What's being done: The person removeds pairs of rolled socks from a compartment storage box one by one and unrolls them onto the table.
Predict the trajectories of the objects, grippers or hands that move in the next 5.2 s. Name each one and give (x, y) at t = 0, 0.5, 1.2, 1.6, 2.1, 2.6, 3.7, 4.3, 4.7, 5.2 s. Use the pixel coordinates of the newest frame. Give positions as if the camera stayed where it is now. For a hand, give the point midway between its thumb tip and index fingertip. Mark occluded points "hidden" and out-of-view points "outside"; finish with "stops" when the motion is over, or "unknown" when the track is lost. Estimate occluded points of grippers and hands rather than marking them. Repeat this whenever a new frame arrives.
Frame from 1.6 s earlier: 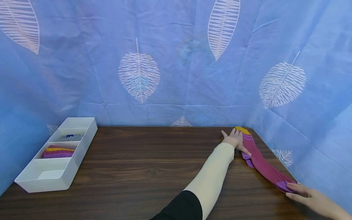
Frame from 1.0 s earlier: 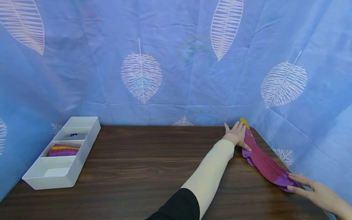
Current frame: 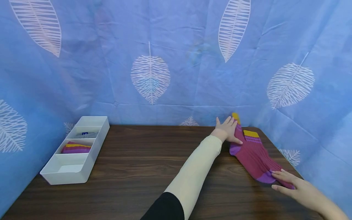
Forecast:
magenta sock with yellow cuff: (249, 156) (246, 162) stops
left hand: (244, 132) (242, 139) (240, 145) (241, 145) (238, 139) (223, 136) (169, 148) (130, 162) (110, 165) (90, 165)
right hand: (276, 177) (274, 185) (261, 178) (262, 181) (261, 173) (260, 164) (219, 147) (195, 147) (178, 149) (155, 151)

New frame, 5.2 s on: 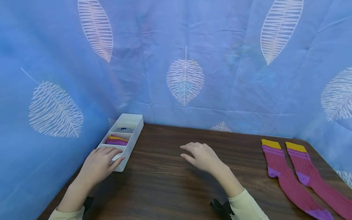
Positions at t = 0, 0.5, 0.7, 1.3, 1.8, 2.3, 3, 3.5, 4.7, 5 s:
striped magenta sock with purple cuff: (117, 141) (117, 141) (117, 141) (117, 141) (117, 141) (117, 141) (115, 140) (117, 140) (124, 132) (127, 133)
striped magenta sock with purple cuff: (117, 141) (117, 141) (117, 141) (117, 141) (117, 141) (117, 141) (115, 140) (117, 140) (124, 132) (127, 133)
left hand: (127, 156) (119, 157) (118, 160) stops
right hand: (185, 152) (165, 152) (157, 152) (137, 151) (130, 141) (129, 144) (127, 142) (128, 142) (135, 132) (139, 132)

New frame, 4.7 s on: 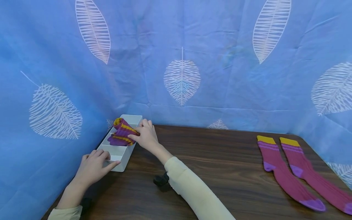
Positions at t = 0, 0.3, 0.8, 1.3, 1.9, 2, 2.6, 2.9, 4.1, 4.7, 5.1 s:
striped magenta sock with purple cuff: (124, 133) (126, 133) (140, 136) (160, 137) (173, 145) (173, 147) (180, 163) (188, 168) (199, 169) stops
striped magenta sock with purple cuff: (124, 133) (126, 133) (140, 136) (160, 137) (173, 145) (173, 147) (180, 163) (188, 168) (199, 169) stops
left hand: (118, 163) (118, 163) (118, 163) (118, 163) (118, 163) (118, 163) (118, 163) (119, 162) (176, 154) (195, 174) (204, 192)
right hand: (134, 133) (138, 133) (152, 134) (171, 135) (183, 142) (183, 144) (191, 157) (198, 159) (205, 166) stops

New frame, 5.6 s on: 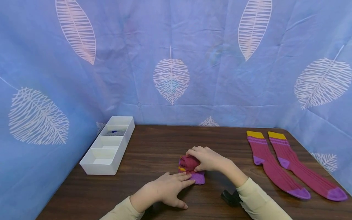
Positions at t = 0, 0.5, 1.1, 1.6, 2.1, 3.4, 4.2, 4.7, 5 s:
right hand: (194, 164) (192, 158) (190, 147) (188, 144) (187, 148) (189, 145) (189, 141) (188, 137) (187, 140)

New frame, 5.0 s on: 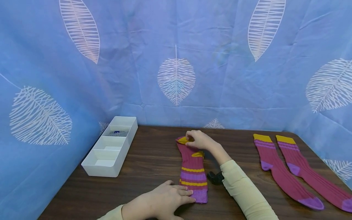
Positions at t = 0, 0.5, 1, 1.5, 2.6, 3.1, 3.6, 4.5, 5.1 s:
striped magenta sock with purple cuff: (193, 166) (192, 165) (191, 165) (188, 167) (178, 153) (176, 146) (184, 147) (191, 159) (204, 165)
striped magenta sock with purple cuff: (193, 166) (192, 165) (191, 165) (188, 167) (179, 154) (177, 149) (184, 149) (191, 161) (203, 168)
left hand: (195, 212) (195, 212) (192, 212) (188, 210) (164, 175) (161, 158) (165, 138) (184, 141) (202, 145)
right hand: (191, 142) (189, 145) (190, 140) (189, 141) (202, 140) (206, 147) (211, 154) (218, 184) (231, 200)

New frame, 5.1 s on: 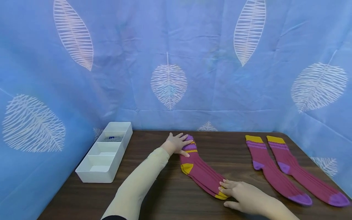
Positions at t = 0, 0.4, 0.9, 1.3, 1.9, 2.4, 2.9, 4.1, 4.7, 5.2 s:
striped magenta sock with purple cuff: (197, 167) (207, 167) (220, 167) (227, 166) (238, 166) (240, 166) (240, 166) (240, 159) (224, 157) (214, 162)
striped magenta sock with purple cuff: (197, 170) (207, 170) (222, 169) (228, 167) (240, 167) stops
left hand: (196, 148) (208, 148) (220, 149) (227, 148) (238, 149) (239, 147) (235, 144) unknown
right hand: (224, 199) (233, 205) (247, 207) (256, 203) (267, 204) (265, 205) (266, 207) (271, 202) (248, 198) (235, 203)

